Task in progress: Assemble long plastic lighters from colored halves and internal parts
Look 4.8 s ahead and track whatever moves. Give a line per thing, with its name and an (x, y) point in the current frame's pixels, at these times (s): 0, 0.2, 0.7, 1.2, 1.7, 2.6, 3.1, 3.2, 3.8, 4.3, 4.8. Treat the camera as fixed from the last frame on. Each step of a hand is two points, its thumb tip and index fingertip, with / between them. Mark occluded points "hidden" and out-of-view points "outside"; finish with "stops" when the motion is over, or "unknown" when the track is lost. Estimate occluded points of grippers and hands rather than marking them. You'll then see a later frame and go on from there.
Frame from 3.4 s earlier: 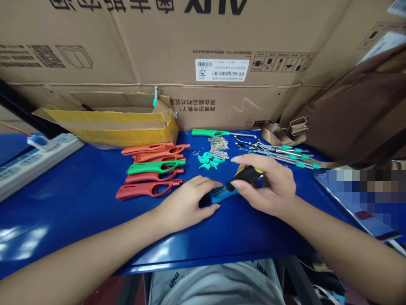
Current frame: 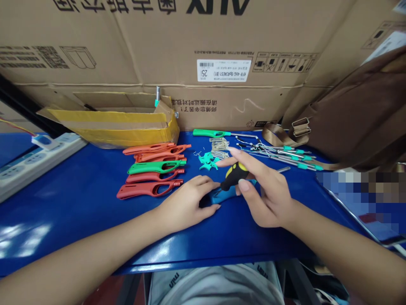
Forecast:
black and yellow screwdriver: (232, 177) (237, 181) (236, 191) (233, 175) (231, 175) (232, 178) (233, 181) (234, 184) (233, 181) (231, 194) (256, 146)
right hand: (241, 184)/(228, 151) (230, 186)/(226, 166) (245, 207)/(226, 177) (240, 182)/(227, 153) (238, 180)/(221, 156) (236, 185)/(223, 161) (233, 189)/(224, 169) (227, 192)/(223, 172) (234, 186)/(225, 167) (221, 203)/(219, 188) (247, 151)/(237, 136)

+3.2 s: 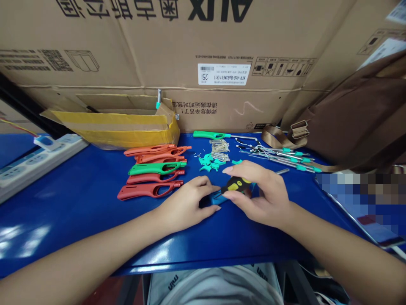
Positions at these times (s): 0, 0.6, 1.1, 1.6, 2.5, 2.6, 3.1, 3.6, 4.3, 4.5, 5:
black and yellow screwdriver: (233, 185) (233, 182) (230, 195) (256, 148) (229, 137) (222, 135) (214, 133) (216, 131) (216, 132) (217, 131) (250, 154)
blue long lighter: (221, 197) (223, 197) (218, 199) (229, 191) (217, 134) (213, 134) (209, 133) (210, 131) (209, 131) (214, 131) (214, 131)
left hand: (220, 206)/(222, 197) (220, 209)/(222, 198) (220, 205)/(224, 197) (213, 203)/(219, 189) (208, 185)/(217, 174) (211, 190)/(220, 181) (213, 197)/(220, 191) (213, 197)/(219, 194) (214, 199)/(218, 197) (208, 191)/(210, 192) (182, 193)/(189, 189)
right hand: (226, 193)/(223, 173) (233, 187)/(225, 169) (221, 204)/(219, 189) (247, 153)/(236, 139) (224, 141)/(221, 132) (219, 138)/(217, 131) (212, 138)/(213, 132) (214, 136)/(216, 129) (212, 135)/(216, 133) (211, 134)/(216, 130) (248, 157)/(244, 151)

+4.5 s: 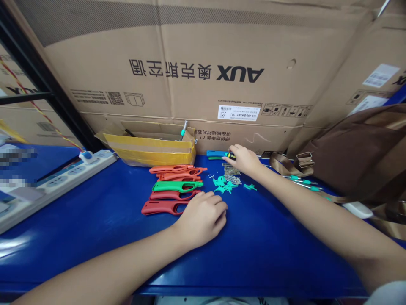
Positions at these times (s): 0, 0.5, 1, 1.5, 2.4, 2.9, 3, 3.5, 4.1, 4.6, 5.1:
black and yellow screwdriver: (231, 156) (261, 179) (269, 177) (266, 188) (276, 195) stops
red lighter shell half: (164, 205) (164, 205) (151, 202) (149, 202) (236, 213) (238, 209) (237, 207) (241, 207) (242, 204) stops
red lighter shell half: (164, 210) (164, 210) (148, 206) (147, 205) (234, 218) (234, 215) (235, 218) (239, 228) stops
left hand: (224, 211)/(225, 213) (200, 212)/(206, 208) (195, 211)/(202, 212) (189, 208)/(199, 206) (220, 216)/(227, 209) (229, 221)/(234, 205) (234, 225)/(234, 205) (232, 229)/(240, 220) (235, 231)/(238, 218) (236, 243)/(240, 220) (233, 236)/(236, 226)
right hand: (225, 158)/(230, 155) (259, 182)/(255, 176) (267, 178)/(263, 172) (259, 189)/(255, 184) (242, 225)/(246, 212) (244, 219)/(249, 214) (244, 225)/(253, 219) (246, 196)/(243, 196) (250, 191)/(241, 179) (246, 194)/(236, 183) (248, 192)/(242, 189)

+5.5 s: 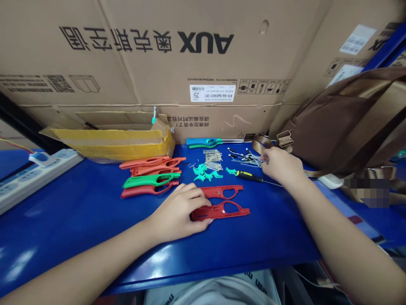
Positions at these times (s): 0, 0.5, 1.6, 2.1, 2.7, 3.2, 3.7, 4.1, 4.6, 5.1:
metal nozzle tube with wires: hidden hidden hidden hidden (253, 152) (254, 149) (257, 146) (253, 151) (259, 144) (252, 151)
left hand: (211, 220)/(211, 211) (209, 219)/(212, 209) (208, 219)/(210, 208) (225, 167)/(228, 167) (240, 151)/(242, 153) (240, 153)/(243, 149) (240, 155)/(243, 150) (241, 149)/(243, 149) (240, 154)/(244, 148) (246, 148)/(250, 149)
right hand: (265, 161)/(261, 161) (259, 165)/(257, 165) (252, 163)/(255, 166) (251, 155)/(251, 159) (254, 154)/(252, 157) (255, 152)/(253, 155) (257, 150)/(255, 152) (255, 154)/(254, 158) (258, 147)/(256, 151) (252, 154)/(251, 159)

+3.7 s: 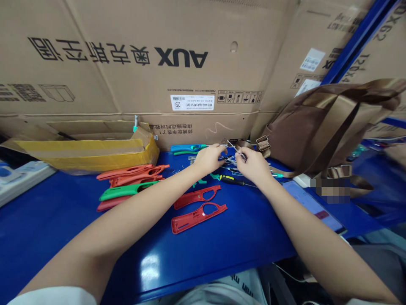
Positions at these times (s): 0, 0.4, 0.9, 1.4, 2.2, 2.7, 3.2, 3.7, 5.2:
metal nozzle tube with wires: (237, 152) (234, 157) (239, 149) (233, 156) (206, 193) (199, 204) (205, 191) (205, 188) (202, 206)
left hand: (223, 160)/(225, 155) (223, 155)/(226, 155) (223, 160)/(226, 154) (227, 154)/(231, 154) (194, 201)/(201, 201) (188, 195)/(191, 194) (190, 195)/(193, 196) (196, 224)/(197, 210) (194, 204)/(189, 217)
right hand: (237, 155)/(236, 158) (236, 159)/(235, 163) (238, 152)/(237, 157) (233, 159)/(233, 164) (208, 196)/(203, 194) (202, 207)/(204, 210) (210, 191)/(210, 193) (208, 189)/(206, 191) (202, 207)/(206, 212)

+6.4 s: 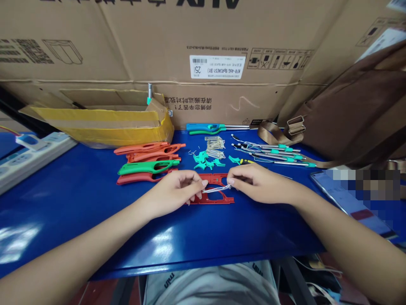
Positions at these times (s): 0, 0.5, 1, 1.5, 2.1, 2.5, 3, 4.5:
metal nozzle tube with wires: (225, 188) (225, 196) (225, 198) stops
left hand: (213, 183)/(202, 194) (206, 192)/(205, 194) (202, 193)/(202, 195) (202, 194)/(203, 195) (203, 193)/(204, 196) (208, 192)/(205, 197) (210, 193)/(207, 194) (212, 195)/(209, 196)
right hand: (227, 181)/(236, 191) (237, 196)/(233, 199) (235, 197)/(231, 202) (233, 202)/(233, 207) (228, 197)/(229, 198) (227, 205)/(224, 202) (233, 202)/(229, 200) (228, 209)/(216, 207)

